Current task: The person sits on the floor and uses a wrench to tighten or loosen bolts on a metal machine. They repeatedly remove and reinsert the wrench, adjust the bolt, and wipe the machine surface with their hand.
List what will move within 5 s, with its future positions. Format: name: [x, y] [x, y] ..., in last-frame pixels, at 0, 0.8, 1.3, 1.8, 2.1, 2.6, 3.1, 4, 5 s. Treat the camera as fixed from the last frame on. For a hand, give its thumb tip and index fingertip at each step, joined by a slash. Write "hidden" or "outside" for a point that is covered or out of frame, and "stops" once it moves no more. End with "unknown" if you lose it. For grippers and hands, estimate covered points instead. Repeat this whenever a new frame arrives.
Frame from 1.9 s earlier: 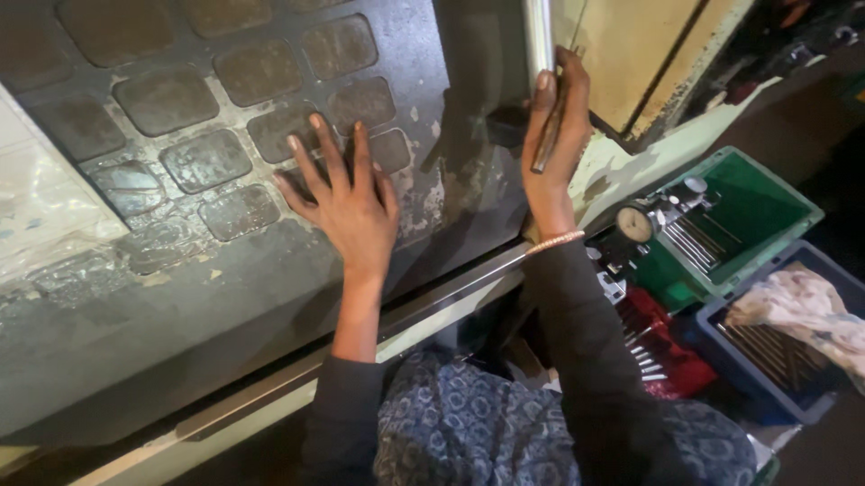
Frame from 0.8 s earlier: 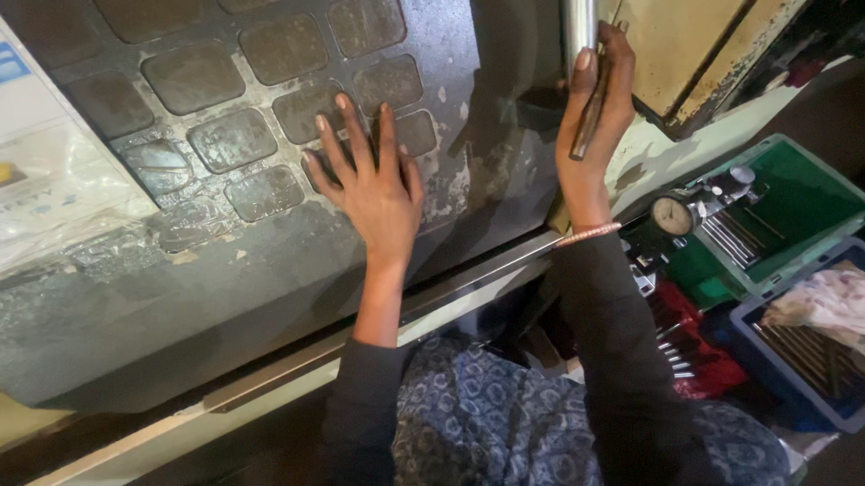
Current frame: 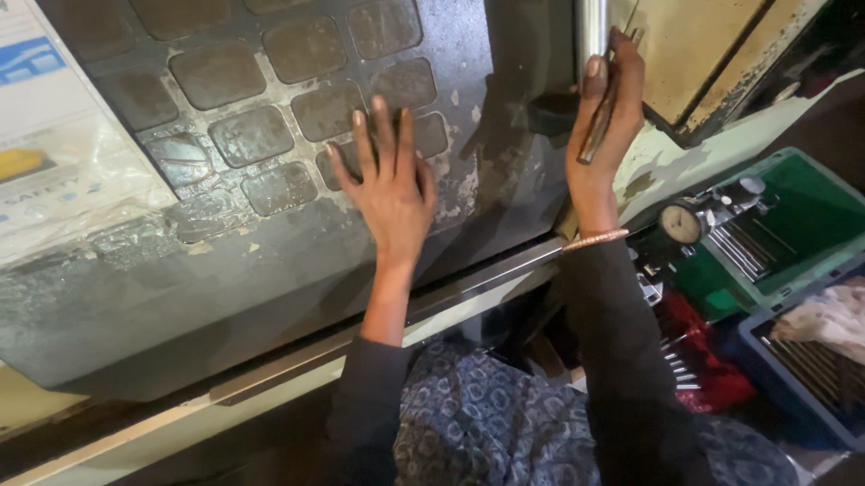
gray sliding machine door with steel handle: [351, 162] [351, 162] [351, 162] [351, 162] [351, 162] [351, 162] [359, 150] [192, 209] outside
dark steel rod: [600, 115] [601, 110] [607, 110] [610, 107] [625, 101] [618, 103] [623, 97] [483, 166] [268, 140]
left hand: [415, 155]/[405, 111] [420, 162]/[419, 118] [421, 161]/[421, 116] [421, 160]/[420, 115] [418, 160]/[420, 116] [419, 160]/[423, 117] [427, 159]/[426, 115] [409, 40]/[356, 9] [14, 136]/outside
right hand: [598, 62]/[614, 32] [595, 63]/[612, 25] [600, 63]/[614, 30] [601, 63]/[611, 30] [612, 62]/[613, 30] [605, 60]/[612, 33] [615, 55]/[613, 37] [474, 128]/[506, 106] [279, 131]/[278, 147]

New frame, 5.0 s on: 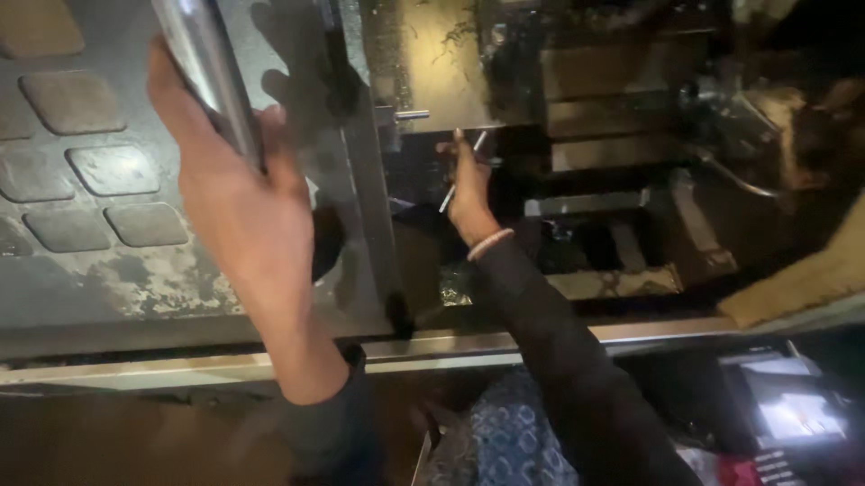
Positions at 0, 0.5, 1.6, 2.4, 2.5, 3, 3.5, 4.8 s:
gray sliding machine door with steel handle: [65, 227] [59, 217] [61, 226] [60, 224] [59, 223] [44, 230] [44, 216] [409, 183]
dark steel rod: [462, 171] hidden [406, 94] [408, 94] [409, 94] [399, 100] [391, 114] hidden
steel rod with shiny machined end: [409, 115] [422, 110] [443, 111] [448, 103] [449, 103] [437, 107] [448, 203] outside
left hand: [269, 143]/[170, 75] [268, 136]/[187, 72] [268, 141]/[176, 65] [250, 163]/[164, 78] [248, 168]/[167, 80] [257, 156]/[163, 88] [276, 157]/[158, 59] [794, 42]/[748, 29]
right hand: [457, 134]/[451, 148] [462, 85]/[444, 90] [423, 106]/[436, 103] [421, 107]/[426, 102] [423, 107]/[428, 100] [417, 111]/[422, 107] [439, 177]/[439, 172] outside

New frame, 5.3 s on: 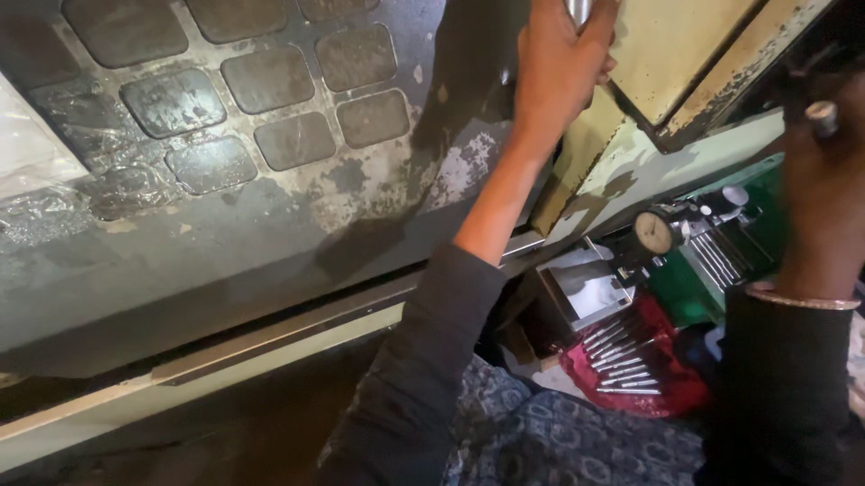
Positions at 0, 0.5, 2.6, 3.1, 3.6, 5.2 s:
gray sliding machine door with steel handle: [295, 140] [310, 129] [343, 129] stops
steel rod with shiny machined end: [820, 116] [691, 197] [620, 255] [626, 250] [608, 271] [624, 258]
left hand: [613, 1]/[596, 15] [601, 21]/[560, 12] [615, 79]/[584, 90] [614, 80]/[586, 91] [610, 77]/[577, 93] [613, 78]/[576, 78]
right hand: [794, 116]/[805, 95] [672, 164]/[680, 152] [599, 260]/[610, 255] [603, 256]/[611, 258] [584, 278]/[593, 276] [603, 269]/[611, 258]

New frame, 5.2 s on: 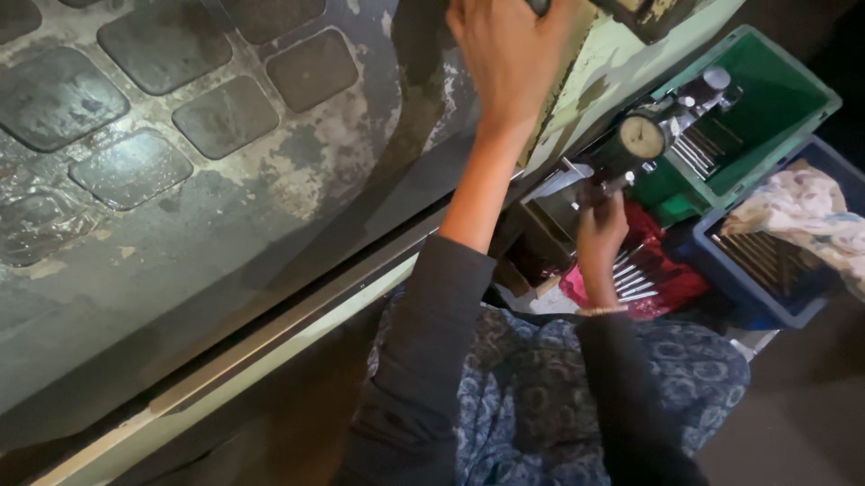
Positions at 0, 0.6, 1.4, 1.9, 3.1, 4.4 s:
steel rod with shiny machined end: [607, 188] [631, 188] [607, 202] [618, 200] [547, 207] [554, 246]
flat metal snap gauge: hidden hidden [563, 207] [558, 187] [522, 223] [527, 258]
small dark metal gauge: hidden hidden hidden [468, 218] [479, 260] [478, 273]
left hand: outside outside [518, 165]/[507, 133] [448, 191]/[463, 196] [495, 207]/[511, 220] [515, 223]/[527, 242]
right hand: [587, 203]/[594, 190] [620, 188]/[631, 188] [575, 196]/[567, 195] [587, 187]/[573, 179] [553, 227]/[566, 194] [544, 267]/[528, 251]

